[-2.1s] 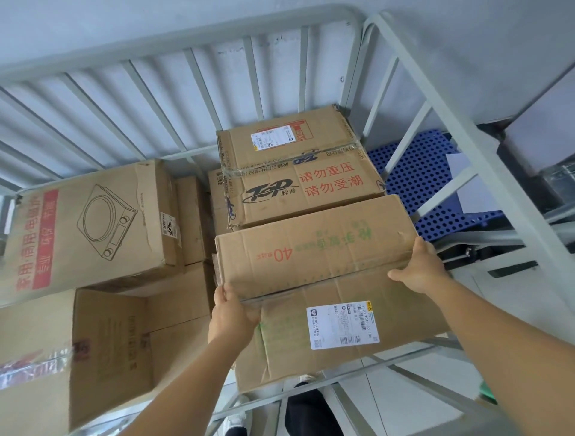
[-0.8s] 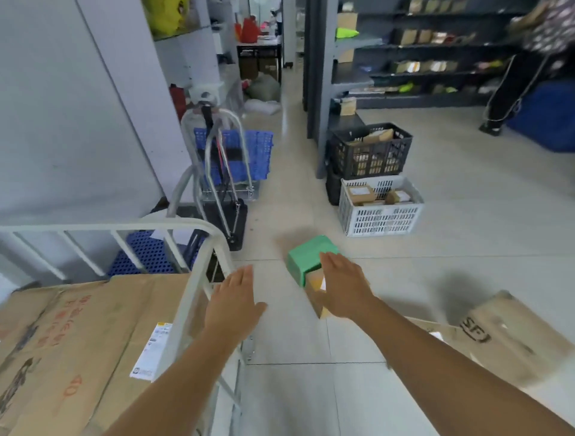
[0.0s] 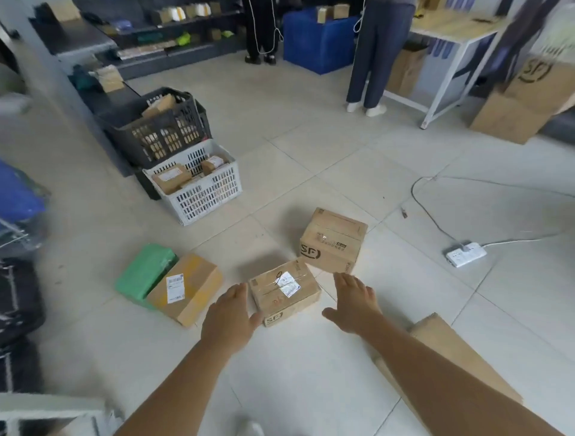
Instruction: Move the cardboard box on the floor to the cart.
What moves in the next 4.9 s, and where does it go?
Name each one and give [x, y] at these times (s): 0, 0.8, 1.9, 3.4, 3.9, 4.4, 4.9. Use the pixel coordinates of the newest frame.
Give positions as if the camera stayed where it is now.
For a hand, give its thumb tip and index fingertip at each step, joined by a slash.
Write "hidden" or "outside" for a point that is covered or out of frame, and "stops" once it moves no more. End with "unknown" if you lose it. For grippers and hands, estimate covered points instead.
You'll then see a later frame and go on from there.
SF cardboard box with printed QR codes: [333, 241] [333, 241] [337, 238] [287, 140] [195, 129] outside hidden
left hand: [261, 306]/[243, 276] [308, 210]/[301, 191] [317, 236]/[308, 223] [264, 152]/[238, 136] [193, 155]/[136, 146] outside unknown
right hand: [322, 306]/[335, 270] [360, 225]/[379, 215] [347, 248]/[365, 241] [320, 142]/[327, 123] [247, 120]/[244, 88] [36, 169]/[11, 119] outside

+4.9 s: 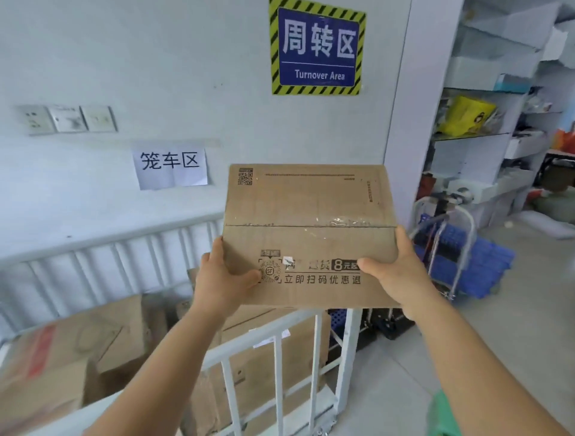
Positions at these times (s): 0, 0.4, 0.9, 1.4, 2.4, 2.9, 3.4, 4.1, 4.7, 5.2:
SF cardboard box with printed QR codes: [310, 236] [256, 247] [265, 296] [270, 307] [285, 309] stops
left hand: [257, 270]/[223, 234] [228, 265]/[196, 251] [247, 288]/[223, 285] [254, 292]/[228, 291] [302, 329]/[302, 296] outside/[428, 435] outside unknown
right hand: [358, 260]/[381, 228] [294, 242]/[304, 225] [293, 265]/[297, 256] [297, 268]/[302, 259] [340, 335]/[362, 309] outside unknown

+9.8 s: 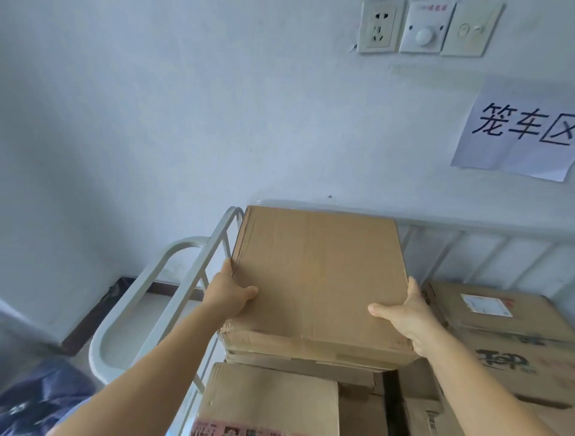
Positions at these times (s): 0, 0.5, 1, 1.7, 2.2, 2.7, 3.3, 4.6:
plain brown cardboard box: [319, 283] [301, 289] [296, 292] [294, 292] [303, 294] stops
left hand: [256, 287]/[236, 262] [250, 287]/[232, 268] [250, 288]/[235, 270] [249, 297]/[239, 282] [300, 326]/[298, 294] outside/[425, 384] outside unknown
right hand: [366, 306]/[410, 276] [333, 305]/[364, 285] [325, 306]/[356, 287] [326, 311]/[352, 291] [351, 345]/[368, 308] outside/[520, 426] unknown

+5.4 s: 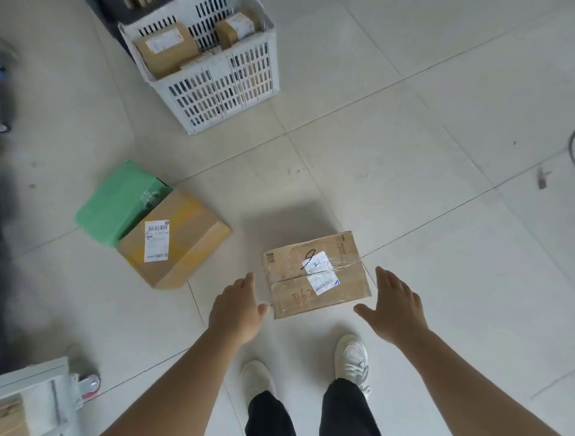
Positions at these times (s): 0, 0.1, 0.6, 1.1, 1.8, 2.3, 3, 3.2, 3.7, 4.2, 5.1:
taped SF cardboard box marked 9: [316, 274] [316, 274] [314, 274] [309, 269] [207, 186] hidden hidden hidden hidden hidden hidden
left hand: [267, 298]/[249, 266] [275, 296]/[258, 270] [289, 292]/[267, 276] [285, 295]/[259, 268] [141, 259]/[70, 197] unknown
right hand: [356, 300]/[379, 264] [354, 293]/[374, 261] [344, 287]/[366, 260] [338, 281]/[359, 248] [272, 204]/[310, 120] unknown

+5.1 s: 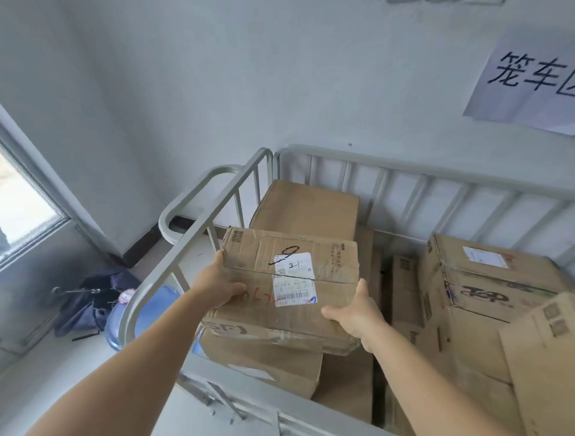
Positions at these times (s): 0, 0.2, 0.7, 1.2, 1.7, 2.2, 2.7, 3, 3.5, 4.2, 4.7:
taped SF cardboard box marked 9: [286, 286] [275, 287] [273, 293] [278, 297] [278, 297] [278, 297] hidden hidden hidden hidden hidden
left hand: [244, 284]/[220, 248] [238, 282]/[218, 246] [236, 290]/[224, 256] [270, 297]/[263, 252] [404, 392]/[416, 332] outside unknown
right hand: [323, 309]/[366, 276] [305, 308]/[348, 282] [298, 319]/[340, 298] [308, 312]/[344, 284] [426, 414]/[480, 374] outside unknown

